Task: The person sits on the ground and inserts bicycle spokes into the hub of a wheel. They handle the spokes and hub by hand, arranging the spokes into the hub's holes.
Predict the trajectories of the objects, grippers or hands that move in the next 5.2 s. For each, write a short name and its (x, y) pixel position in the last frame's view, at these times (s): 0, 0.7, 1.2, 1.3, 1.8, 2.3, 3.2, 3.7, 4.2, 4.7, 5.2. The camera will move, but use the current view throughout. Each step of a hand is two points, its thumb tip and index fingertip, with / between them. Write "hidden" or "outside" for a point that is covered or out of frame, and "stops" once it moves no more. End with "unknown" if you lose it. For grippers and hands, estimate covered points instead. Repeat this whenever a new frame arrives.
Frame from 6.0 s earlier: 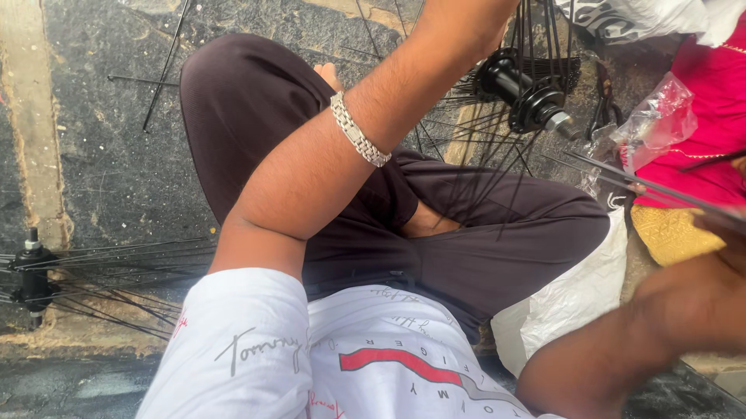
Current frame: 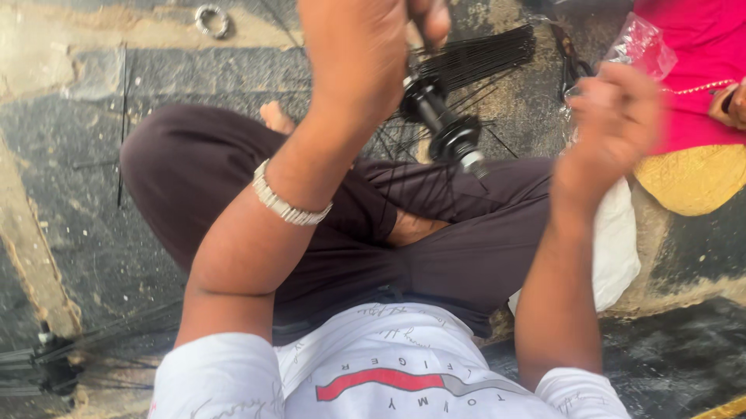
black bicycle hub with spokes: hidden (467, 113) (516, 128) (512, 136) (504, 153) (479, 151) (473, 159) (507, 164) (508, 171) (475, 137) (470, 135)
bunch of black spokes: hidden (490, 59) (592, 108) (622, 123) (617, 142) (624, 274) (661, 262) (577, 243) (601, 220) (667, 274) (666, 239)
right hand: (594, 86)/(597, 75) (481, 77)/(474, 70) (617, 98)/(627, 100) (631, 107)/(644, 105) (620, 134)/(598, 132) (623, 277)/(603, 246) (663, 269)/(641, 237) (558, 216)/(546, 198) (585, 201)/(579, 188) (677, 288)/(651, 247) (655, 239)/(626, 208)

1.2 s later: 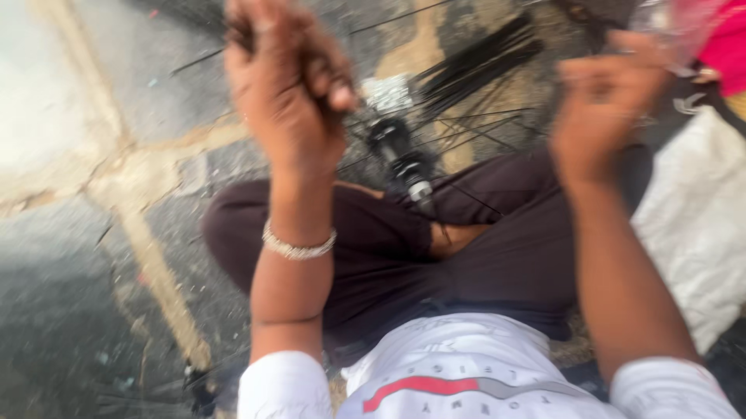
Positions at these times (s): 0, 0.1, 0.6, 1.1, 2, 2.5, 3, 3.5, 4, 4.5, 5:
black bicycle hub with spokes: (399, 155) (393, 163) (388, 180) (378, 182) (367, 192) (372, 193) (385, 196) (375, 171) stops
bunch of black spokes: (568, 81) (600, 86) (585, 112) (540, 262) (579, 242) (494, 240) (531, 209) (622, 250) (600, 213) (569, 246) (570, 248)
left hand: (264, 25)/(297, 44) (266, 21)/(300, 47) (286, 28)/(321, 49) (288, 24)/(317, 41) (285, 31)/(322, 42) (285, 36)/(325, 65) (290, 37)/(330, 68) (273, 17)/(303, 42) (281, 22)/(308, 61) (277, 21)/(303, 60) (273, 19)/(298, 58)
right hand: (581, 65)/(591, 64) (602, 67)/(614, 60) (580, 105)/(564, 108) (528, 266)/(523, 237) (572, 250)/(563, 218) (462, 219)/(457, 203) (504, 194)/(503, 183) (623, 265)/(608, 223) (572, 218)/(563, 188) (551, 255)/(545, 233) (553, 250)/(545, 225)

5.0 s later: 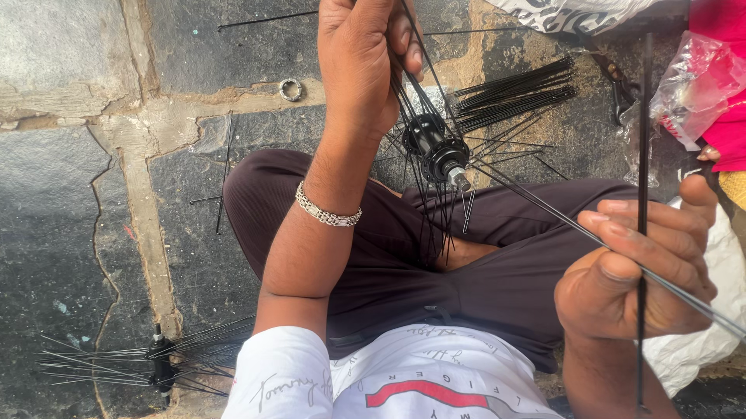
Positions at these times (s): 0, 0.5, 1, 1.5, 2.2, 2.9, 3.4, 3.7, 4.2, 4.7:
black bicycle hub with spokes: (436, 147) (439, 148) (438, 148) (438, 139) (432, 139) (436, 140) (437, 139) (439, 136) (440, 139) (442, 133)
bunch of black spokes: (635, 256) (640, 240) (541, 211) (689, 217) (675, 200) (595, 224) (514, 207) (604, 212) (598, 210) (594, 212)
left hand: outside/(397, 21) outside/(389, 19) outside/(394, 20) outside/(399, 25) outside/(402, 23) outside/(412, 26) (412, 0)/(423, 25) (417, 1)/(427, 23) stops
right hand: (621, 255)/(609, 232) (597, 219)/(587, 208) (509, 182)/(512, 169) (646, 178)/(684, 168) (651, 191)/(661, 175) (568, 216)/(578, 192) (473, 189)/(511, 146) (577, 203)/(630, 158) (593, 242)/(646, 179) (658, 228)/(619, 207)

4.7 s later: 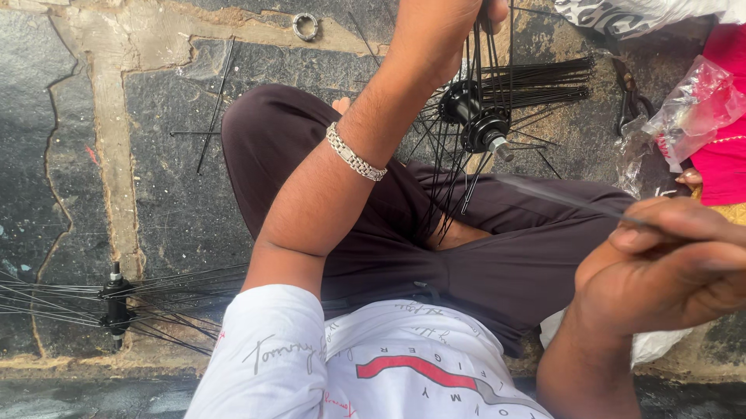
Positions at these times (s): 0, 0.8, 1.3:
bunch of black spokes: (635, 220) (624, 221) (607, 214)
right hand: (707, 243)/(656, 219) (633, 220)/(604, 197) (612, 210)/(580, 189)

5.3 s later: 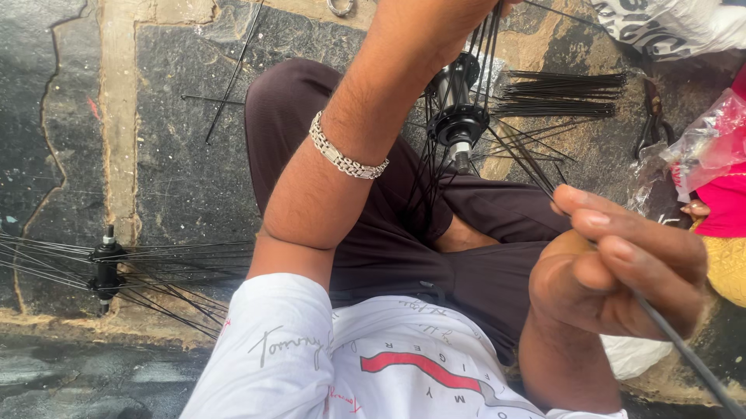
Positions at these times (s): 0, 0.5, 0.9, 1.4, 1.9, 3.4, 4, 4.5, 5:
bunch of black spokes: (606, 256) (511, 214) (636, 278) (649, 242) (604, 224) (502, 245) (481, 211) (501, 221) (520, 167)
right hand: (581, 269)/(623, 239) (471, 183)/(503, 161) (577, 260)/(619, 236) (656, 266)/(699, 264) (603, 239)/(651, 237) (463, 185)/(462, 193) (469, 181)/(487, 148) (472, 403)/(545, 379) (461, 225)/(487, 182)

